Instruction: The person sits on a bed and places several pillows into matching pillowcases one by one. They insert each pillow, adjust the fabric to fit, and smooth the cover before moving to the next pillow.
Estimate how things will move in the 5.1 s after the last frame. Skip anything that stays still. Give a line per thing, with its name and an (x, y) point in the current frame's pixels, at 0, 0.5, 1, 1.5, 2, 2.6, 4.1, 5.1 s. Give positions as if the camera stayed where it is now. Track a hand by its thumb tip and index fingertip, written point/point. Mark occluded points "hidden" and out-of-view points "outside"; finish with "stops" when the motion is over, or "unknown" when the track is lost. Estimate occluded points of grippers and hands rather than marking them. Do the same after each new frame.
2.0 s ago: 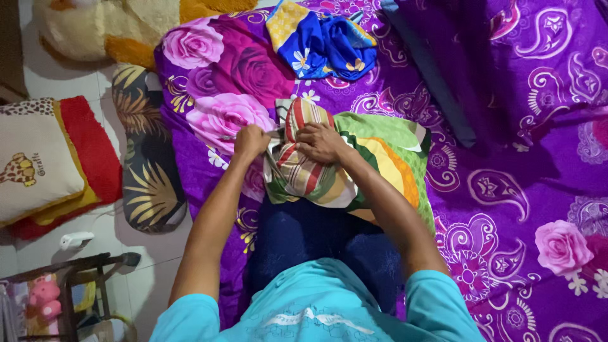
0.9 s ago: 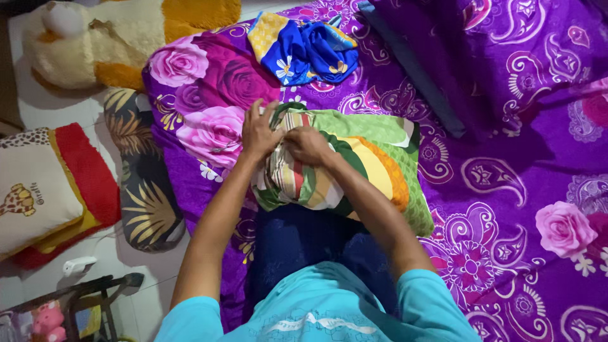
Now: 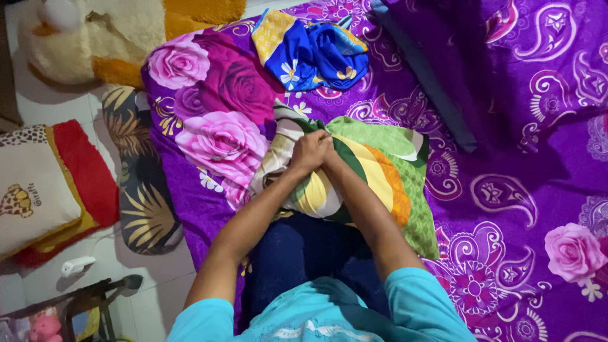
green and yellow patterned pillowcase: (347, 171) (342, 182) (345, 185) (349, 191) (360, 179) (387, 137) (372, 133) (372, 133)
left hand: (330, 138)/(329, 134) (264, 182)/(259, 169) (287, 180)/(281, 182) (292, 223)/(283, 189) (287, 173)/(280, 162) (299, 42)/(282, 13) (347, 119)/(337, 94) (329, 126)/(327, 99)
right hand: (292, 150)/(296, 135) (361, 194)/(370, 171) (352, 228)/(363, 191) (386, 240)/(408, 204) (429, 207)/(441, 196) (525, 91)/(529, 95) (378, 127)/(397, 108) (410, 139)/(429, 121)

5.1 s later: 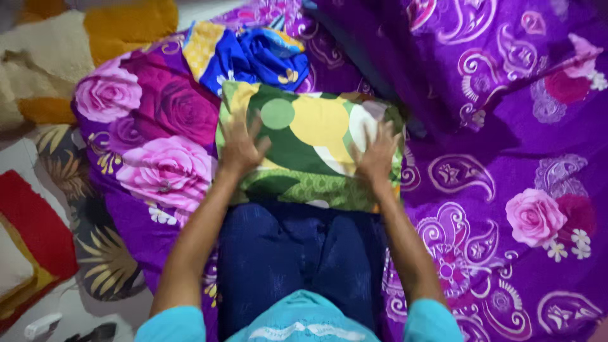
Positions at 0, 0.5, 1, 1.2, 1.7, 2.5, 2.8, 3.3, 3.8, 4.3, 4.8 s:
green and yellow patterned pillowcase: (310, 144) (313, 156) (404, 178) (510, 203) (574, 236) (483, 195) stops
grey leaf-print bolster: (85, 214) (85, 214) (85, 214) (85, 214) (85, 214) (85, 214) (85, 214) (85, 214) (81, 215) (78, 214) (61, 255)
left hand: (268, 144)/(260, 117) (260, 149)/(242, 135) (339, 150)/(332, 129) (441, 155)/(439, 129) (523, 172)/(524, 140) (280, 158)/(270, 140) (180, 187)/(165, 178) (121, 251)/(99, 252) (114, 280)/(90, 282) (75, 252)/(66, 255) (36, 248)/(31, 247)
right hand: (352, 143)/(366, 122) (378, 162)/(376, 161) (469, 216)/(477, 207) (559, 258)/(578, 252) (598, 289)/outside (423, 189)/(445, 175) (334, 168)/(347, 148) (215, 172)/(211, 153) (188, 194)/(179, 171) (161, 221)/(161, 199) (102, 267)/(85, 247)

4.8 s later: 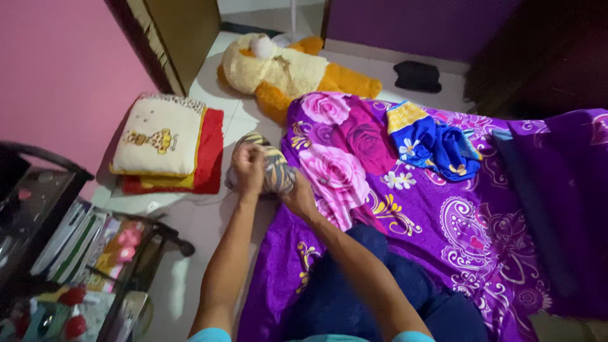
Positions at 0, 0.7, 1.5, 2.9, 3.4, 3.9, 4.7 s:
grey leaf-print bolster: (261, 166) (278, 179) (418, 202) (435, 225) stops
blue floral bolster cover: (432, 143) (432, 143) (432, 143) (432, 143) (418, 151) (441, 170) (446, 219)
left hand: (262, 153)/(259, 151) (248, 183)/(262, 173) (293, 152)/(310, 143) (410, 165)/(411, 147) (397, 154)/(399, 144) (389, 132)/(384, 132) (411, 139)/(408, 114)
right hand: (279, 189)/(282, 170) (302, 174)/(308, 160) (549, 242)/(554, 228) (450, 199)/(463, 188) (431, 180)/(432, 171) (505, 200)/(509, 200) (555, 253)/(574, 251)

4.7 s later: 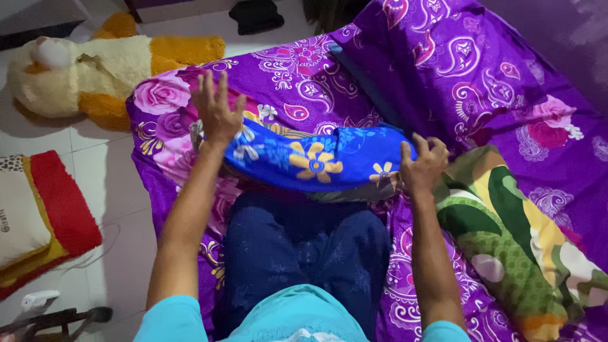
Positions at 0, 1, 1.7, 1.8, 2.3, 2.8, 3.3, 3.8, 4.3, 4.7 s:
blue floral bolster cover: (313, 157) (305, 164) (274, 148) (263, 146) (255, 159) (256, 155) (250, 159) (252, 158) (248, 161) (246, 163)
left hand: (243, 94)/(224, 69) (259, 145)/(256, 130) (152, 129)/(142, 125) (142, 130)/(126, 121) (306, 157)/(301, 153) (325, 152)/(322, 148) (315, 160)/(305, 148) (283, 158)/(291, 152) (302, 176)/(293, 158) (277, 160)/(285, 158)
right hand: (401, 144)/(414, 134) (392, 162)/(414, 162) (400, 151)/(409, 148) (376, 158)/(385, 152) (326, 174)/(329, 166) (325, 190)/(325, 187) (341, 147)/(339, 140) (344, 154)/(338, 149) (319, 165)/(317, 153) (311, 186)/(310, 172)

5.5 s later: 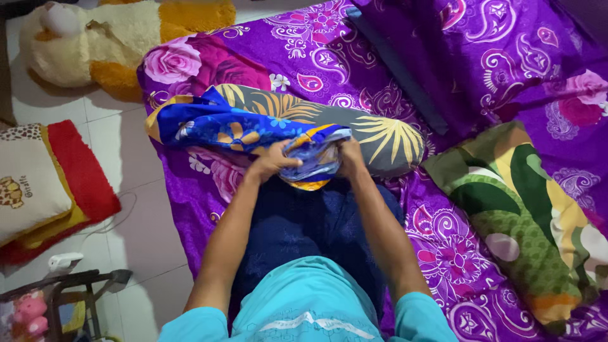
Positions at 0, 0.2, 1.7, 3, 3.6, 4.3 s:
blue floral bolster cover: (257, 136) (257, 138) (259, 141) (265, 141) (276, 151) (321, 152)
left hand: (296, 158)/(300, 143) (287, 143)/(290, 132) (286, 145)/(290, 133) (292, 153)/(291, 140) (294, 152)/(295, 136) (323, 153)/(320, 133)
right hand: (332, 139)/(324, 135) (326, 140)/(321, 132) (320, 151)/(320, 140) (325, 133)/(327, 124) (330, 134)/(330, 127) (361, 131)/(355, 125)

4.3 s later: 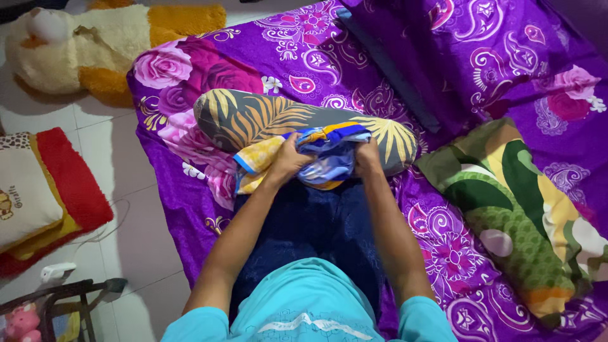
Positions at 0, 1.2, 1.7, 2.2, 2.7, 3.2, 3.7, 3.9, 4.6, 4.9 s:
blue floral bolster cover: (313, 155) (338, 142) (338, 144) (319, 146) (298, 136) (283, 141) (264, 137) (240, 141) (258, 149) (226, 127)
left hand: (315, 156)/(311, 137) (315, 143)/(308, 128) (323, 139)/(323, 124) (304, 136)/(305, 122) (273, 128)/(277, 109) (246, 122)/(248, 112) (254, 146)/(245, 123) (227, 128)/(210, 126) (226, 146)/(232, 132) (209, 136)/(206, 121)
right hand: (352, 133)/(347, 127) (363, 119)/(355, 116) (362, 130)/(356, 125) (341, 139)/(340, 130) (317, 138)/(319, 126) (294, 144)/(300, 128) (279, 119)/(279, 109) (266, 145)/(271, 136) (278, 135)/(270, 127) (251, 115)/(240, 104)

